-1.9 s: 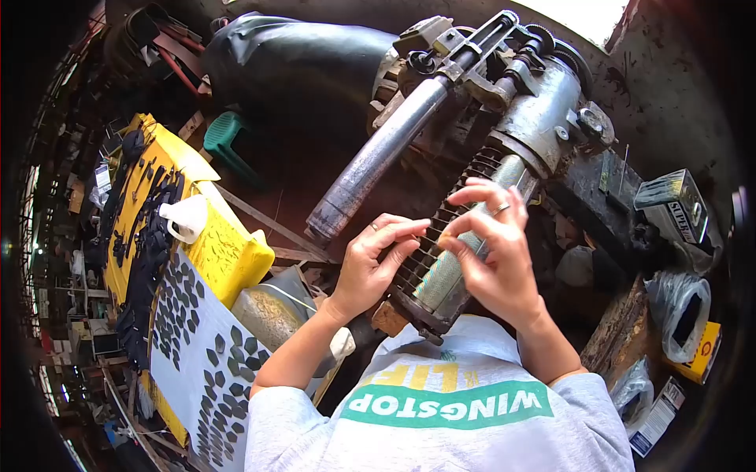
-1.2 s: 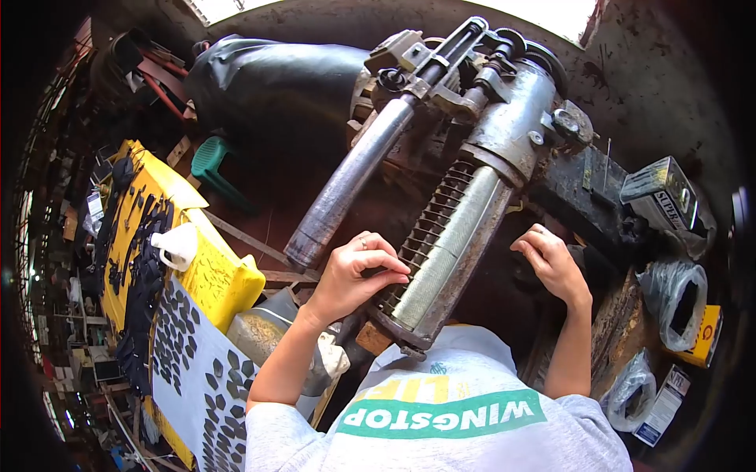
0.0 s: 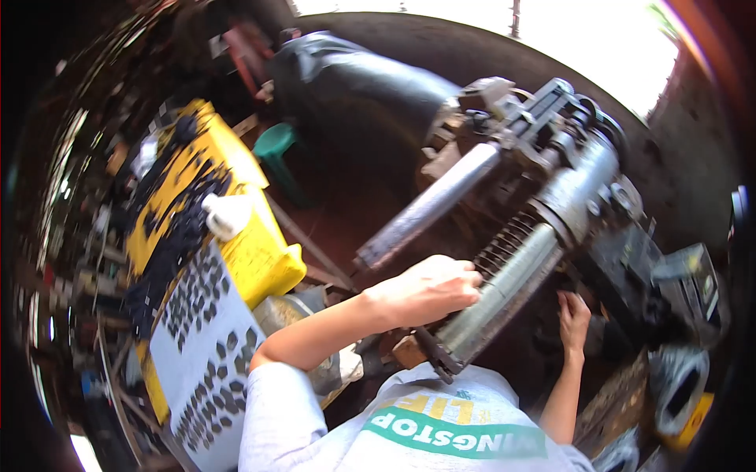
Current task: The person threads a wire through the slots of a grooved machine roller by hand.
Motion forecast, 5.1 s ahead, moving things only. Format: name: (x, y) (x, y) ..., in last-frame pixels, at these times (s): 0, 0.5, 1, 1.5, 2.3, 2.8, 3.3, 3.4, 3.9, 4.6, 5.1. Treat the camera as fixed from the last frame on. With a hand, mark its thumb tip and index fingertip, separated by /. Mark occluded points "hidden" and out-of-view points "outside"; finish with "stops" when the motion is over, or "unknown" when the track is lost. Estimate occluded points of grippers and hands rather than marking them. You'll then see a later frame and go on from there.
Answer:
thin wire: (482, 293) (486, 288) (489, 287) (491, 289) (463, 302) (461, 300) (464, 299) (462, 301) (462, 306) (470, 304) (488, 298)
right hand: (562, 295)/(562, 293) (551, 296)/(552, 293) (554, 296)/(553, 283) (560, 285)/(557, 279) (548, 299)/(545, 300) (549, 301)/(546, 301) (547, 297)/(544, 298) (546, 294)/(544, 294) (549, 297)/(547, 293) (588, 276)/(590, 271) (521, 295)/(522, 289)

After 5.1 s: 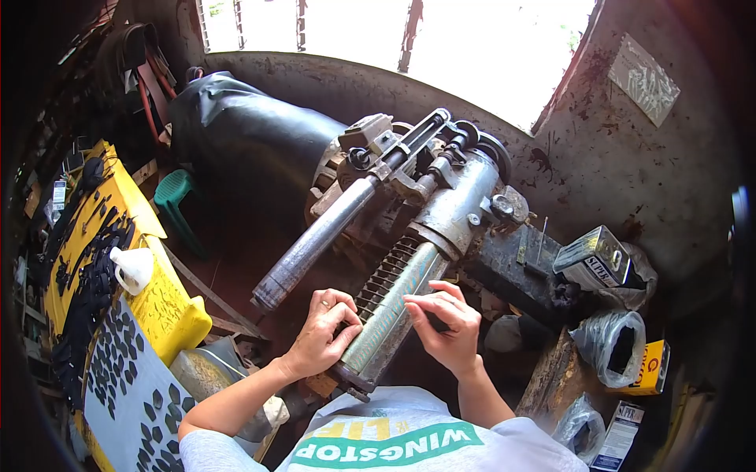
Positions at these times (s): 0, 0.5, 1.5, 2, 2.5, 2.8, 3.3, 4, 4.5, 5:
thin wire: (380, 316) (381, 316) (381, 279) (404, 293) (355, 327) (355, 326) (357, 315) (353, 314) stops
left hand: (360, 331)/(355, 329) (358, 328)/(354, 324) (371, 279)/(369, 288) (396, 303)/(405, 303) (352, 329)/(348, 319) (352, 327)/(349, 321) (344, 323)/(347, 317) stops
right hand: (410, 307)/(409, 301) (407, 311)/(406, 307) (379, 305)/(385, 279) (414, 294)/(410, 287) (474, 309)/(479, 296) (472, 303)/(475, 290) (441, 277)/(442, 269) (404, 273)/(401, 262) (409, 273)/(402, 265) (412, 272)/(401, 264)

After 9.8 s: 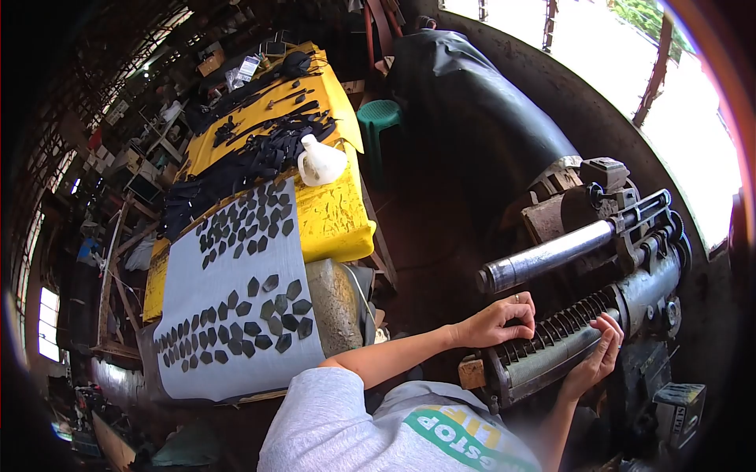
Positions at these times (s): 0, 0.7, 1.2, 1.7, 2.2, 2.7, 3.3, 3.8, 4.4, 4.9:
left hand: (531, 340)/(523, 334) (529, 333)/(525, 332) (530, 320)/(528, 320) (506, 293)/(501, 313) (495, 301)/(483, 275) (529, 326)/(530, 324) (521, 336)/(526, 333) (523, 336)/(525, 333) (521, 318)/(521, 321) (527, 336)/(522, 326)
right hand: (612, 332)/(602, 318) (609, 329)/(601, 318) (611, 336)/(598, 328) (623, 350)/(599, 327) (613, 340)/(601, 322) stops

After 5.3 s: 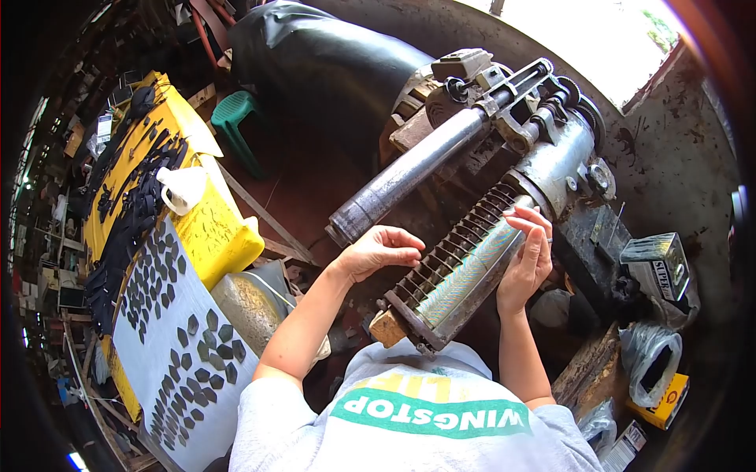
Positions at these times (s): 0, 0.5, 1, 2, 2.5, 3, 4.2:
thin wire: (430, 254) (438, 271) (451, 270) (443, 262) (460, 265) (450, 271) (448, 275)
left hand: (417, 253)/(420, 248) (430, 277)/(435, 267) (428, 280)/(439, 274) (422, 272)/(431, 262) (422, 281)/(433, 272) (413, 277)/(436, 268) (430, 277)/(436, 272)

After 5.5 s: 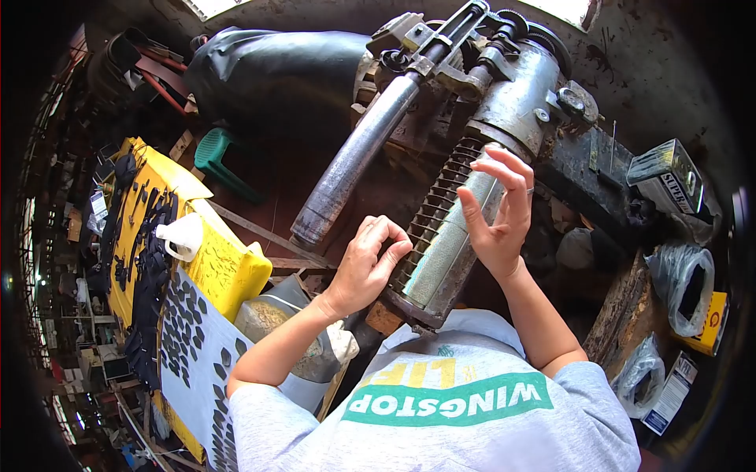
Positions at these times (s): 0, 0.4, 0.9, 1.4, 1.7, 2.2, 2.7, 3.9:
thin wire: (416, 244) (411, 247) (406, 246) (406, 247) (404, 246) (409, 233) (419, 254) (421, 261)
left hand: (405, 246)/(400, 245) (403, 245)/(397, 247) (401, 246)/(395, 247) (400, 246)/(394, 248) (399, 247)/(395, 247) (392, 254)/(398, 240) (403, 265)/(408, 257) (408, 264)/(412, 259)
right hand: (461, 188)/(473, 177) (422, 255)/(418, 246) (413, 252)/(415, 249) (411, 255)/(416, 255) (409, 256)/(414, 254) (444, 241)/(451, 238) (540, 188)/(541, 191) (552, 189)/(558, 198)

